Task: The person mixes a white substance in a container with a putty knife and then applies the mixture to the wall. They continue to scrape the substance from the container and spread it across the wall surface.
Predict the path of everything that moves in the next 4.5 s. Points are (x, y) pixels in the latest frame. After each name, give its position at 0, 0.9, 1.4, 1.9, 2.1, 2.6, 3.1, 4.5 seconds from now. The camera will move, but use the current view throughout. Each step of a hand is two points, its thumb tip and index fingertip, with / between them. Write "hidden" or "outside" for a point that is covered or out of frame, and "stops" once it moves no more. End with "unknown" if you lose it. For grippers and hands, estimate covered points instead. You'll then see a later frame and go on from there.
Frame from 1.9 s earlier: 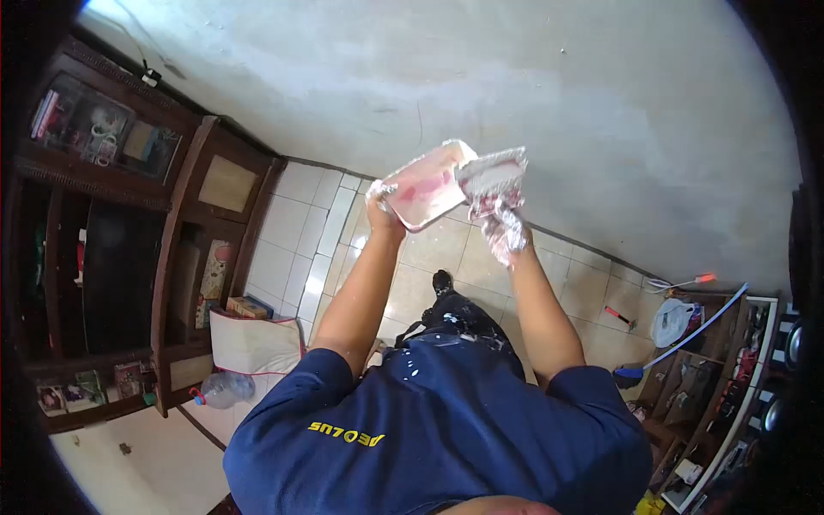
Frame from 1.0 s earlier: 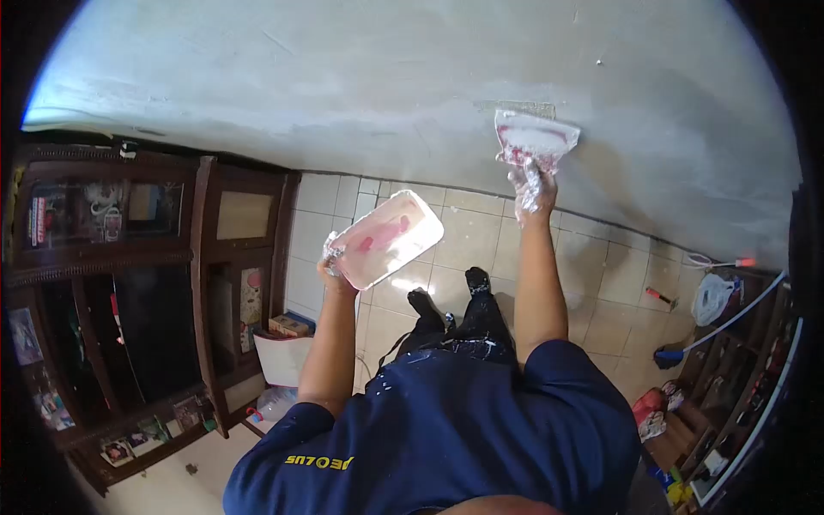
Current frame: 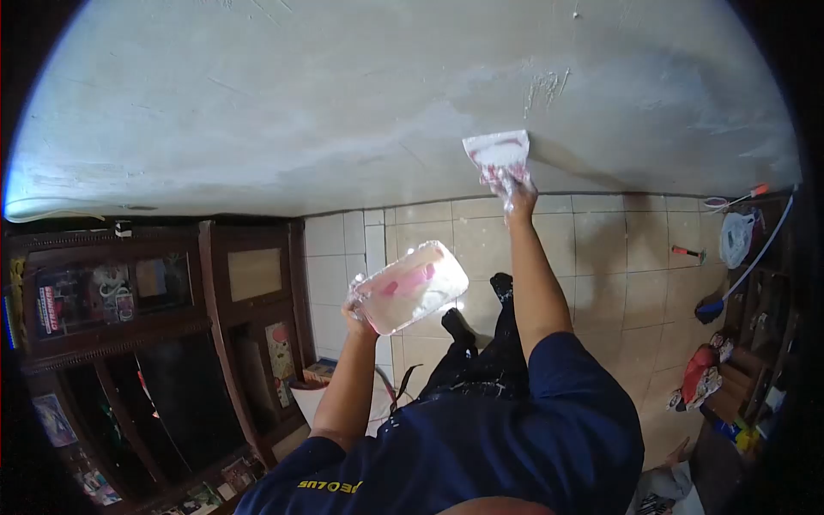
pink rectangular plastic container: (411, 287) (425, 289) (428, 285) (429, 286) (432, 284) (438, 281) (444, 281) (451, 254)
plaster-covered red putty knife: (497, 153) (538, 145) (536, 171) (562, 145) (575, 166) (552, 162) (578, 139) (491, 278)
left hand: (352, 291)/(369, 272) (369, 291)/(385, 272) (373, 288)/(391, 269) (370, 286)/(393, 269) (373, 284)/(398, 267) (380, 280)/(403, 263) (386, 278)/(412, 259) (404, 255)/(401, 237)
right hand: (501, 172)/(507, 164) (545, 174)/(545, 164) (537, 190)/(541, 183) (562, 160)/(564, 156) (576, 182)/(575, 174) (558, 180)/(561, 174) (580, 154)/(578, 152) (537, 286)/(532, 259)

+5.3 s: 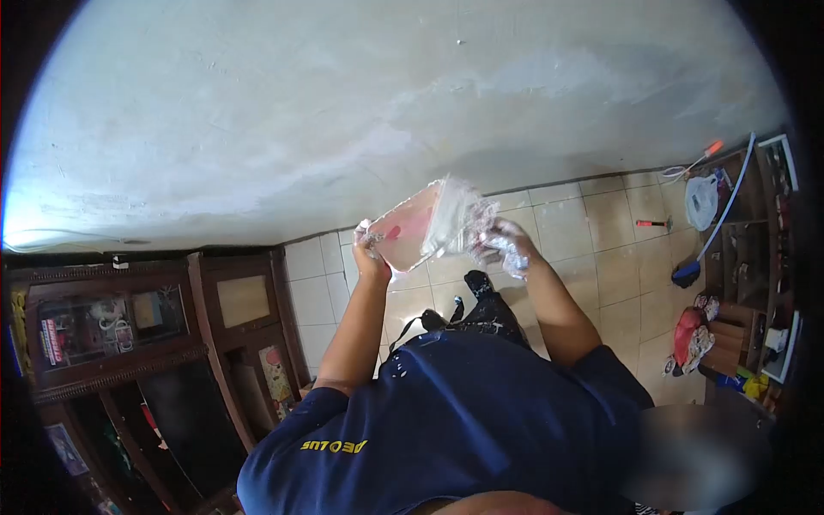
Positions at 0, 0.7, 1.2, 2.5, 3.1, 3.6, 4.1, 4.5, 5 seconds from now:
pink rectangular plastic container: (409, 228) (425, 227) (427, 223) (425, 226) (437, 222) (449, 220) (466, 225) (466, 236) (473, 235)
plaster-covered red putty knife: (455, 218) (548, 105) (559, 124) (554, 110) (567, 140) (562, 150) (559, 141) (591, 99) (576, 162)
left hand: (373, 231)/(372, 219) (378, 227)/(388, 215) (378, 223)/(394, 208) (378, 222)/(396, 209) (387, 218)/(405, 207) (400, 209)/(421, 199) (413, 220)/(439, 209) (415, 235)/(436, 223) (422, 240)/(428, 229)
right hand: (483, 235)/(477, 227) (548, 117)/(548, 115) (561, 142)/(561, 137) (557, 129)/(555, 120) (566, 155)/(564, 149) (570, 162)/(566, 157) (562, 154)/(563, 151) (591, 116)/(588, 111) (583, 184)/(581, 175)

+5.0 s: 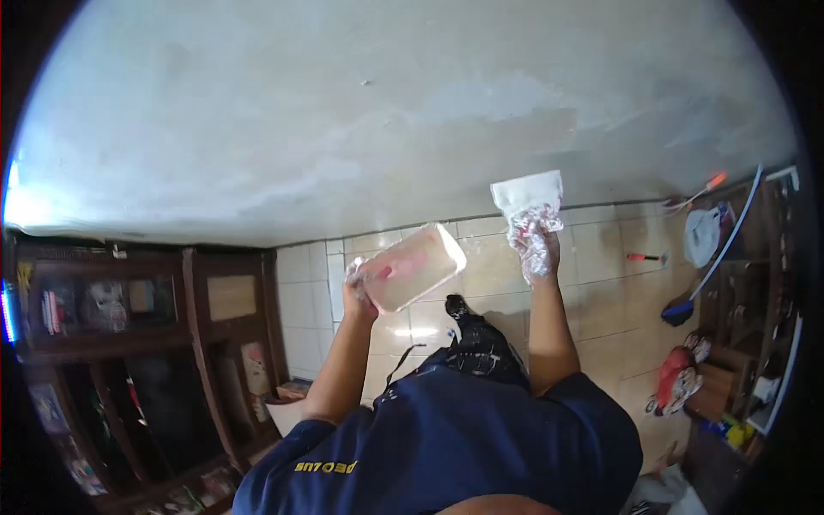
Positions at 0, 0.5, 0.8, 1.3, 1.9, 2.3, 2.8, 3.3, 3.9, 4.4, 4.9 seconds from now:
pink rectangular plastic container: (411, 268) (457, 280) (465, 286) (535, 252) (618, 249) (571, 261) (546, 315) (529, 412) (532, 464) (523, 453) (545, 437)
plaster-covered red putty knife: (528, 200) (479, 309) (522, 296) (669, 215) (663, 279) (682, 267) (647, 231) (586, 398) (570, 462) (549, 475) (588, 436)
left hand: (359, 269)/(368, 258) (413, 301)/(424, 282) (414, 303)/(429, 280) (482, 283)/(489, 257) (576, 263)/(581, 241) (529, 297)/(529, 275) (510, 361)/(506, 339) (491, 449)/(480, 428) (494, 477)/(487, 468) (504, 461)/(493, 453) (513, 450)/(507, 438)
right hand: (531, 224)/(533, 212) (517, 322)/(507, 314) (567, 307)/(555, 301) (691, 235)/(683, 218) (691, 288)/(687, 282) (699, 280)/(698, 273) (669, 232)/(664, 225) (608, 381)/(603, 367) (574, 462)/(571, 454) (542, 474)/(539, 461) (606, 432)/(597, 420)

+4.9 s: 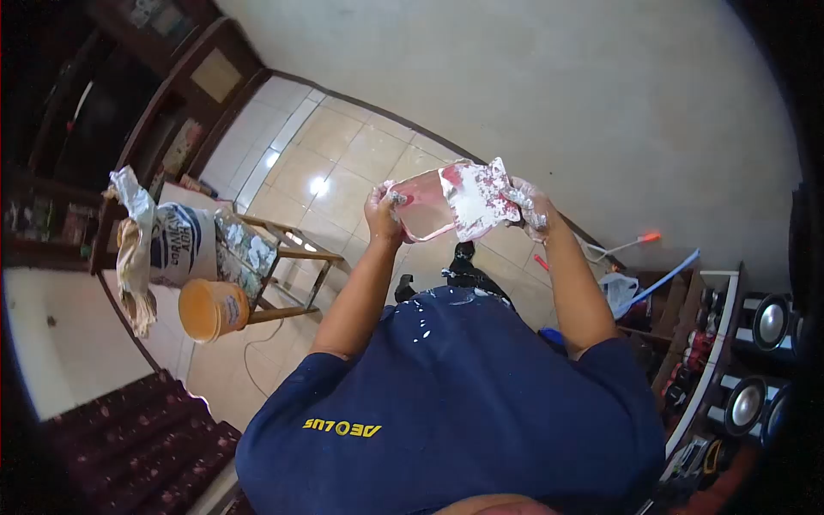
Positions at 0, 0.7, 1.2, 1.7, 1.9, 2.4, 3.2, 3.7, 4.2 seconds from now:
pink rectangular plastic container: (427, 206) (526, 169) (556, 151) (573, 155) (563, 146) (537, 130) (515, 129) (512, 136) (508, 137)
plaster-covered red putty knife: (478, 197) (554, 187) (585, 158) (580, 172) (585, 164) (611, 95) (604, 100) (579, 109) (582, 94)
left hand: (394, 193)/(393, 183) (506, 152)/(504, 144) (540, 137)/(536, 130) (552, 140)/(547, 133) (540, 134)/(536, 127) (512, 118)/(514, 117) (494, 107)/(489, 110) (490, 112)/(487, 115) (484, 113)/(484, 115)
right hand: (500, 188)/(492, 186) (580, 198)/(577, 201) (601, 182)/(593, 182) (600, 183)/(594, 183) (603, 177)/(598, 173) (620, 110)/(618, 110) (605, 106)/(603, 106) (583, 119)/(584, 121) (580, 98)/(580, 102)

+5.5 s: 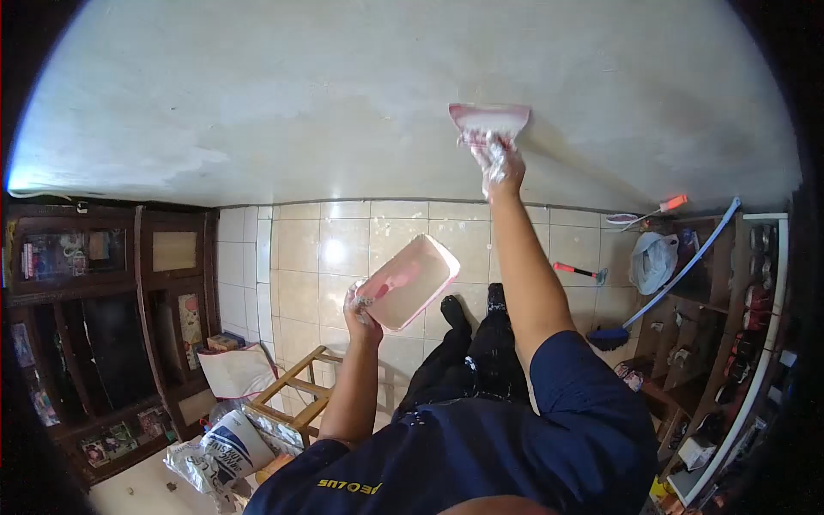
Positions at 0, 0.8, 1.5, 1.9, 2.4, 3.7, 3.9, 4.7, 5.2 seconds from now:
pink rectangular plastic container: (408, 283) (413, 287) (429, 290) (442, 287) (451, 279) (455, 279) (448, 277) (480, 304) (514, 305)
plaster-covered red putty knife: (489, 122) (482, 168) (549, 131) (516, 170) (554, 137) (520, 150) (533, 179) (598, 329) (563, 368)
left hand: (356, 289)/(366, 279) (368, 292)/(371, 282) (385, 295)/(385, 283) (394, 283)/(403, 276) (403, 278)/(409, 268) (409, 275)/(413, 266) (401, 274)/(408, 267) (416, 301)/(429, 282) (445, 309)/(466, 283)
right hand: (492, 137)/(492, 131) (497, 181)/(494, 177) (565, 149)/(555, 138) (526, 180)/(523, 181) (565, 146)/(560, 144) (533, 160)/(531, 160) (552, 190)/(544, 192) (597, 356)/(612, 342) (541, 422)/(562, 389)

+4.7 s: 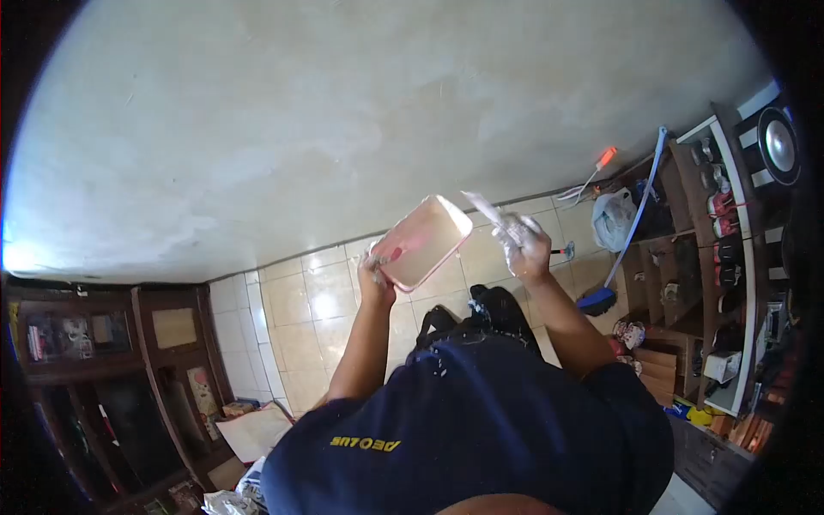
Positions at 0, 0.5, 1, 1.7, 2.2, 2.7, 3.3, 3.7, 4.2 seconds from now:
pink rectangular plastic container: (421, 242) (440, 231) (449, 226) (450, 241) (436, 241) (425, 232) (403, 208) (428, 216) (429, 222)
plaster-covered red putty knife: (488, 212) (469, 238) (483, 237) (487, 253) (463, 223) (455, 257) (522, 179) (491, 217) (480, 271)
left hand: (377, 248)/(384, 238) (394, 244)/(404, 226) (407, 244)/(407, 226) (408, 251)/(407, 235) (396, 251)/(404, 235) (377, 239)/(395, 218) (355, 230)/(365, 213) (377, 233)/(386, 216) (373, 239)/(385, 220)
right hand: (500, 232)/(503, 218) (481, 291)/(477, 253) (504, 253)/(501, 236) (508, 234)/(500, 248) (503, 248)/(494, 227) (497, 278)/(478, 263) (556, 190)/(547, 187) (495, 229)/(482, 215) (517, 291)/(507, 276)

